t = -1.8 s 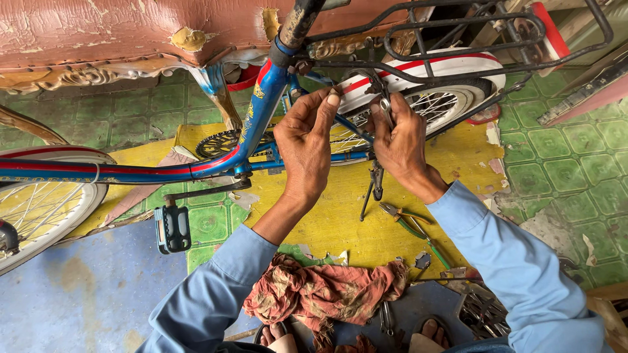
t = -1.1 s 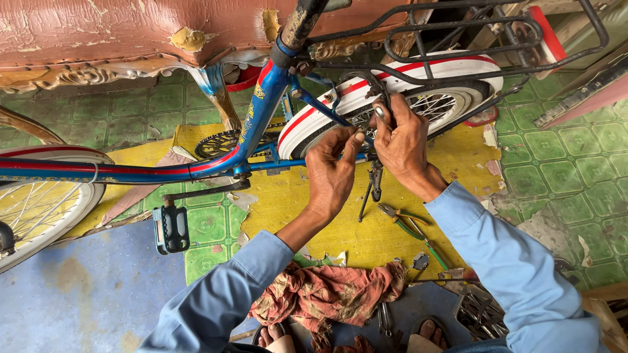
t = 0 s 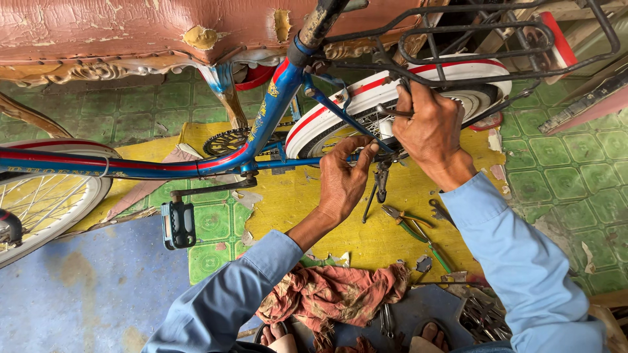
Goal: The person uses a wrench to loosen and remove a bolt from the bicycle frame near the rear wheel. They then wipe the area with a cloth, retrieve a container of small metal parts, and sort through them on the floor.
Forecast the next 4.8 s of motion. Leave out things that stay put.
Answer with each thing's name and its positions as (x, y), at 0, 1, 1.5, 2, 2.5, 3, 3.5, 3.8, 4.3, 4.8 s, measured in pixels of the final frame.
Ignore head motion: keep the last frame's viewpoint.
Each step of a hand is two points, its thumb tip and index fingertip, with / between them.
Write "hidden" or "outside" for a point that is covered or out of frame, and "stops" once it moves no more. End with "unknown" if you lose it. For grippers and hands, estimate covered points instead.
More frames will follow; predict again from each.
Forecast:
small silver wrench: (394, 113) (345, 125) (370, 145) (411, 198) (441, 230) (413, 219) (399, 214) (392, 211) (380, 207) (387, 198)
black brake caliper: (397, 76) (356, 80) (358, 90) (370, 128) (411, 187) (382, 212) (350, 229) (347, 229) (349, 224) (352, 209)
green-handled pliers: (415, 228) (415, 228) (415, 228) (415, 228) (415, 228) (413, 217) (411, 208) (413, 199) (429, 207) (429, 207)
left hand: (375, 146)/(372, 143) (372, 152)/(368, 150) (368, 152)/(365, 151) (359, 158)/(343, 170) (378, 189)/(373, 188) (364, 208)/(362, 209) (343, 218)/(344, 221) (339, 219)/(338, 224) (339, 216)/(342, 220) (343, 197)/(342, 205)
right hand: (401, 89)/(405, 85) (372, 105)/(365, 77) (390, 114)/(377, 88) (423, 152)/(408, 134) (430, 201)/(428, 195) (391, 220)/(385, 220) (387, 225)/(387, 210) (401, 214)/(405, 199) (383, 201)/(375, 193) (375, 204)/(377, 205)

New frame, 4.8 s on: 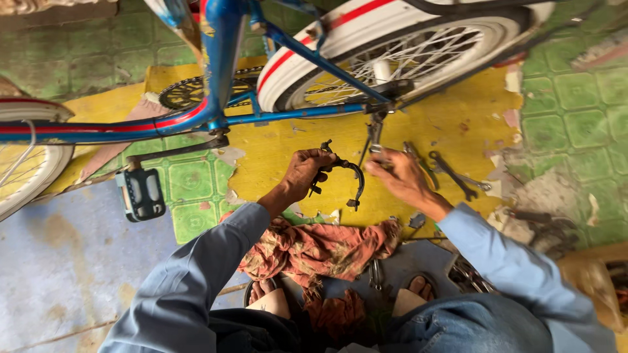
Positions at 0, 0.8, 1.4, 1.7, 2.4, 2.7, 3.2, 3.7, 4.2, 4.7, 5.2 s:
small silver wrench: (380, 157) (379, 154) (385, 162) (389, 160) (395, 179) stops
black brake caliper: (342, 168) (357, 171) (360, 164) (360, 165) (376, 163) (370, 162) stops
left hand: (332, 155)/(332, 163) (350, 160)/(349, 165) (347, 152)/(345, 158) (345, 155)/(348, 156) (356, 170)/(358, 169) (357, 170)/(358, 167) (360, 168)/(361, 160) (359, 165)/(361, 158) (358, 169)/(361, 158) (359, 168)/(356, 156) (361, 170)/(364, 161)
right hand: (366, 164)/(369, 165) (363, 163)/(365, 164) (380, 164)/(366, 176) (382, 169)/(368, 179) (374, 182)/(369, 186) (369, 184)/(366, 191) (371, 182)/(366, 194) (370, 181)/(363, 190) (370, 182)/(363, 191) (372, 183)/(365, 192) (374, 182)/(372, 198)

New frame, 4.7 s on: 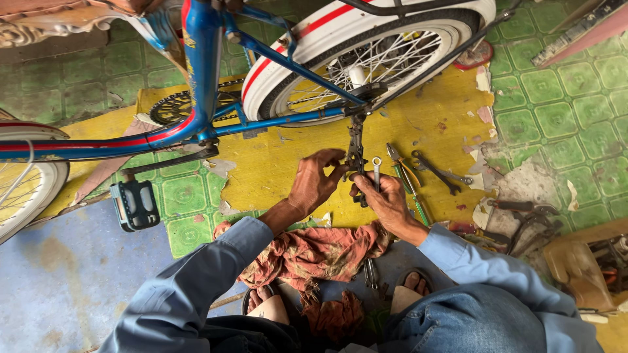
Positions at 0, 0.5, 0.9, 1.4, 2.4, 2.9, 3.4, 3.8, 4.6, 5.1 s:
small silver wrench: (377, 175) (376, 174) (375, 173) (374, 175) (370, 173) (374, 169) (371, 172) (372, 170) (365, 185) (383, 205)
black brake caliper: (356, 167) (356, 165) (354, 166) (354, 167) (352, 172) (353, 173) (351, 175) (352, 173) (349, 173) (362, 183)
left hand: (345, 167)/(342, 156) (347, 168)/(350, 160) (343, 154)/(344, 176) (344, 161)/(339, 176) (348, 168)/(346, 167) (346, 163)/(337, 176) (340, 183)/(335, 171) (344, 177)/(335, 175) (347, 183)/(343, 182) (350, 198)/(349, 192)
right hand: (358, 180)/(353, 190) (361, 180)/(361, 195) (360, 179)/(353, 185) (358, 181)/(354, 194) (360, 181)/(357, 195) (363, 176)/(355, 184) (361, 180)/(360, 193) (362, 178)/(356, 190) (356, 191)/(358, 201) (380, 206)/(376, 195)

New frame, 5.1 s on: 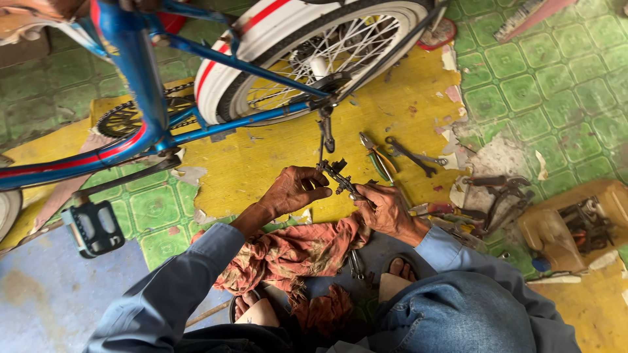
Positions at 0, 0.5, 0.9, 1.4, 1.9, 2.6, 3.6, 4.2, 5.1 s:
small silver wrench: (361, 198) (389, 202) (419, 183) (437, 169) (446, 169) hidden hidden hidden hidden
black brake caliper: (339, 177) (410, 158) (454, 145) (441, 152) (399, 159) stops
red patterned cloth: (292, 252) (292, 252) (292, 252) (292, 252) (289, 251) (336, 181) (265, 122) (258, 122) (266, 117)
left hand: (329, 194)/(327, 188) (345, 189)/(344, 179) (376, 181)/(373, 152) (340, 207)/(337, 182) (265, 241)/(260, 232) (314, 179)/(318, 173) (249, 84)/(253, 98) (211, 68)/(227, 86) (217, 66)/(223, 75)
right hand: (360, 198)/(354, 187) (389, 203)/(387, 192) (406, 186)/(400, 191) (424, 166)/(420, 171) (338, 240)/(328, 215) (376, 134)/(365, 134) (272, 64)/(256, 46) (252, 29)/outside (248, 31)/(243, 25)

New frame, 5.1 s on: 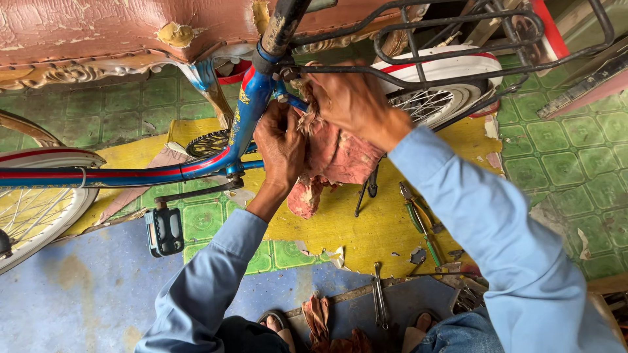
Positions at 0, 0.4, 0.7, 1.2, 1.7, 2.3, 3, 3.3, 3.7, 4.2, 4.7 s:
red patterned cloth: (332, 155) (330, 149) (348, 155) (345, 163) (358, 142) (354, 158) (348, 160) (356, 154) (362, 155) (362, 146) (370, 156)
left hand: (292, 108)/(295, 115) (308, 122)/(304, 108) (321, 139)/(321, 129) (313, 125)/(295, 112) (315, 134)/(301, 112) (316, 127)/(303, 113) (322, 128)/(313, 92) (324, 127)/(311, 92) (323, 125)/(309, 94) (319, 124)/(305, 92) (315, 125)/(303, 98)
right hand: (322, 84)/(317, 79) (345, 127)/(337, 122) (357, 128)/(361, 112) (328, 107)/(330, 90) (401, 75)/(395, 51) (336, 106)/(331, 84) (344, 102)/(329, 83) (373, 101)/(366, 75) (334, 83)/(336, 80) (375, 77)/(382, 44) (407, 101)/(403, 86)

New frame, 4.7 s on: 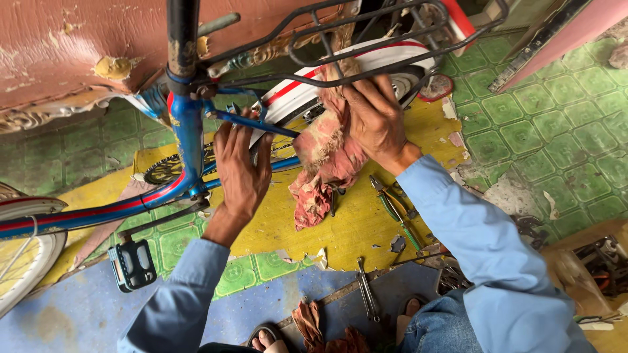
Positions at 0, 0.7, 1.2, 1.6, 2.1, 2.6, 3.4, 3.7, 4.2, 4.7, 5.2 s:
red patterned cloth: (327, 157) (360, 161) (329, 221) (334, 205) (339, 202) (351, 191) (343, 187) (338, 196) (338, 205) (314, 212) (321, 205)
left hand: (270, 135)/(252, 111) (316, 183)/(308, 173) (320, 192)/(328, 195) (319, 187)/(320, 192) (335, 192)/(332, 194) (335, 199)/(329, 185) (310, 160)/(305, 144) (311, 159)/(306, 142) (331, 181)/(323, 166) (296, 187)/(300, 199) (294, 180)/(310, 184)
right hand: (355, 97)/(348, 84) (390, 110)/(390, 106) (321, 178)/(319, 177) (340, 155)/(338, 150) (332, 147)/(339, 120) (371, 138)/(364, 129) (346, 125)/(344, 123) (341, 144)/(335, 143) (338, 164)/(330, 159) (305, 192)/(301, 179) (315, 199)/(309, 174)

